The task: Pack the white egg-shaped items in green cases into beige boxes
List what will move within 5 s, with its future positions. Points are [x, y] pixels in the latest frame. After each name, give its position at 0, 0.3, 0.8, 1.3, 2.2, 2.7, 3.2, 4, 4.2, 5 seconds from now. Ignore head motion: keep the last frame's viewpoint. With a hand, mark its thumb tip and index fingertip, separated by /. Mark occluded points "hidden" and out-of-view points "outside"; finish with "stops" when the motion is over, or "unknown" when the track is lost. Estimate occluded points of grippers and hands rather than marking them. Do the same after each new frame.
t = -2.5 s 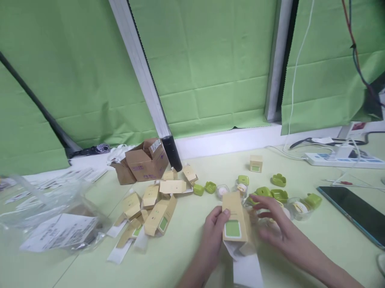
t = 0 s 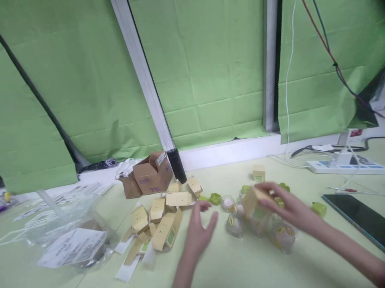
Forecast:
beige box with green label: [257, 205] [260, 180] [261, 184] stops
beige box with green label: [167, 230] [169, 220] [209, 221] [221, 231] [216, 223] stops
white egg-shaped item: [235, 225] [235, 225] [242, 218] [251, 211] [272, 207] [269, 217] [269, 221] [267, 218] [268, 221] [268, 222]
clear plastic case: [235, 227] [235, 227] [234, 227] [249, 211] [255, 245] [258, 250] stops
green case lid: [203, 200] [203, 200] [203, 200] [203, 200] [203, 200] [206, 202] [228, 209] [250, 216] [249, 217] [251, 223]
left hand: [211, 213]/[208, 207] [174, 220]/[167, 216] [208, 211]/[201, 203] [216, 213]/[208, 201] [263, 269]/[255, 237] [209, 204]/[206, 200] [225, 209]/[232, 198] [245, 214]/[254, 219] [244, 213]/[254, 219] [250, 219]/[255, 226]
right hand: [260, 197]/[253, 188] [254, 179]/[257, 176] [237, 240]/[225, 221] [253, 202]/[240, 205] [268, 198]/[262, 195] [260, 202]/[255, 202] [256, 203]/[249, 199] [253, 215]/[247, 213] [254, 216]/[248, 217] [254, 220]/[255, 228]

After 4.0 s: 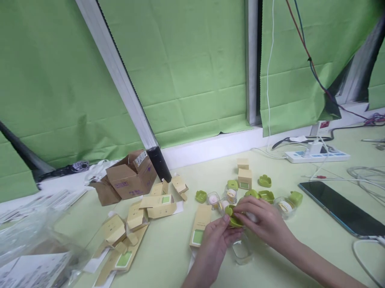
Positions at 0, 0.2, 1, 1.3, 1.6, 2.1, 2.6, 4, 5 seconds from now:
white egg-shaped item: [251, 216] [251, 219] [252, 220] [252, 220] [255, 218] [253, 230] [253, 231] [239, 235] [244, 236]
green case lid: [234, 217] [233, 217] [235, 223] [236, 222] [235, 221] [233, 225] [243, 233] hidden hidden
left hand: [229, 216]/[238, 219] [227, 214]/[238, 219] [234, 220]/[239, 226] [235, 224]/[239, 226] [233, 227]/[229, 228] [228, 237]/[219, 232] [232, 242]/[225, 239] [231, 222]/[244, 225] [234, 229]/[252, 237]
right hand: [237, 215]/[231, 214] [238, 216]/[233, 217] [239, 220]/[240, 228] [240, 218]/[240, 224] [237, 226]/[235, 216] [237, 241]/[234, 226] [239, 252]/[234, 227] [238, 248]/[230, 231] [239, 245]/[231, 224]

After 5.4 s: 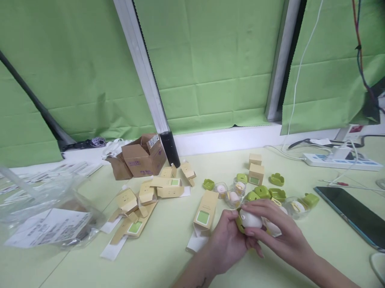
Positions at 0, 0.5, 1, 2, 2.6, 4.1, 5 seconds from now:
white egg-shaped item: [250, 218] [254, 209] [249, 226] [249, 228] [249, 230] [251, 226] [242, 220]
green case lid: [242, 226] [242, 223] hidden hidden [241, 216] [245, 216] [243, 211]
left hand: [239, 210]/[258, 215] [236, 207]/[253, 220] [240, 210]/[249, 218] [245, 218]/[251, 213] [245, 217]/[248, 216] [248, 217]/[251, 218] [241, 209]/[246, 208]
right hand: [249, 229]/[243, 211] [255, 208]/[249, 201] [245, 230]/[234, 216] [246, 230]/[239, 220] [245, 233]/[242, 231] [247, 232]/[241, 231] [251, 228]/[239, 201]

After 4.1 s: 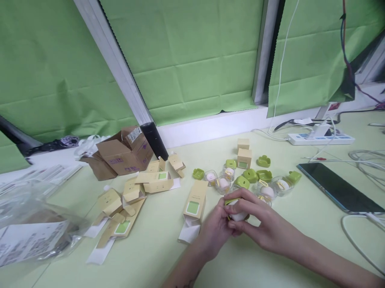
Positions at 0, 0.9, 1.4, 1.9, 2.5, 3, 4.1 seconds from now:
white egg-shaped item: [238, 214] [229, 209] [231, 211] [230, 212] [232, 213] [236, 197] hidden
clear plastic case: hidden hidden hidden hidden hidden [235, 225] [244, 240]
green case lid: [232, 204] [230, 200] [230, 204] [229, 205] [231, 205] [238, 194] [241, 229]
left hand: [234, 205]/[238, 205] [227, 199]/[233, 196] [242, 210]/[237, 200] [241, 213]/[233, 203] [243, 214]/[231, 198] [253, 240]/[225, 192] [243, 249]/[223, 209]
right hand: [235, 220]/[228, 220] [238, 215]/[225, 190] [248, 217]/[229, 203] [245, 217]/[229, 205] [246, 212]/[234, 202] [240, 211]/[237, 188] [248, 242]/[230, 226]

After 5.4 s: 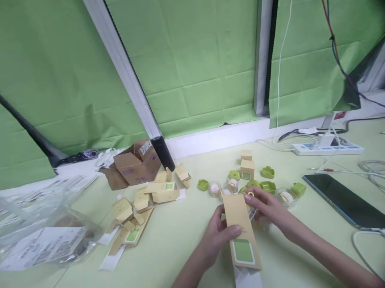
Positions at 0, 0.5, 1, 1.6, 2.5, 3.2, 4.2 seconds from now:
beige box with green label: [241, 234] [234, 225] [223, 215] [225, 215] [236, 221] [237, 222] [266, 148]
left hand: [241, 229]/[237, 207] [232, 211]/[239, 212] [215, 203]/[221, 206] [224, 209]/[221, 199] [242, 238]/[225, 208] [243, 240]/[229, 208] [225, 216]/[220, 204]
right hand: [243, 195]/[243, 201] [244, 199]/[236, 210] [237, 238]/[226, 233] [236, 233]/[233, 204] [237, 213]/[229, 208] [237, 216]/[229, 215] [264, 144]/[269, 139]

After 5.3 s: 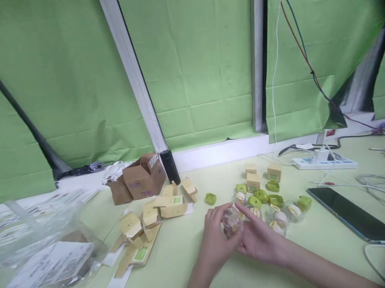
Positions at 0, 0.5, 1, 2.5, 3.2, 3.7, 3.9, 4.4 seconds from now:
white egg-shaped item: [232, 219] [249, 230] [254, 222] [263, 227] [264, 221] [263, 226] hidden hidden
clear plastic case: [231, 220] [218, 230] [219, 224] stops
green case lid: [211, 198] [211, 198] [211, 191] [244, 219] [239, 216] [246, 219] [248, 223] [250, 227]
left hand: [238, 230]/[231, 208] [223, 238]/[214, 226] [214, 196]/[213, 191] [242, 227]/[245, 221] [239, 223]/[239, 218] [248, 230]/[243, 221] [251, 234]/[248, 228] [256, 238]/[251, 232]
right hand: [235, 207]/[231, 224] [239, 222]/[243, 223] [245, 224]/[243, 222] [253, 223]/[245, 227] [253, 221]/[244, 217] [254, 225]/[246, 223] [253, 225]/[250, 227] [256, 225]/[257, 230]

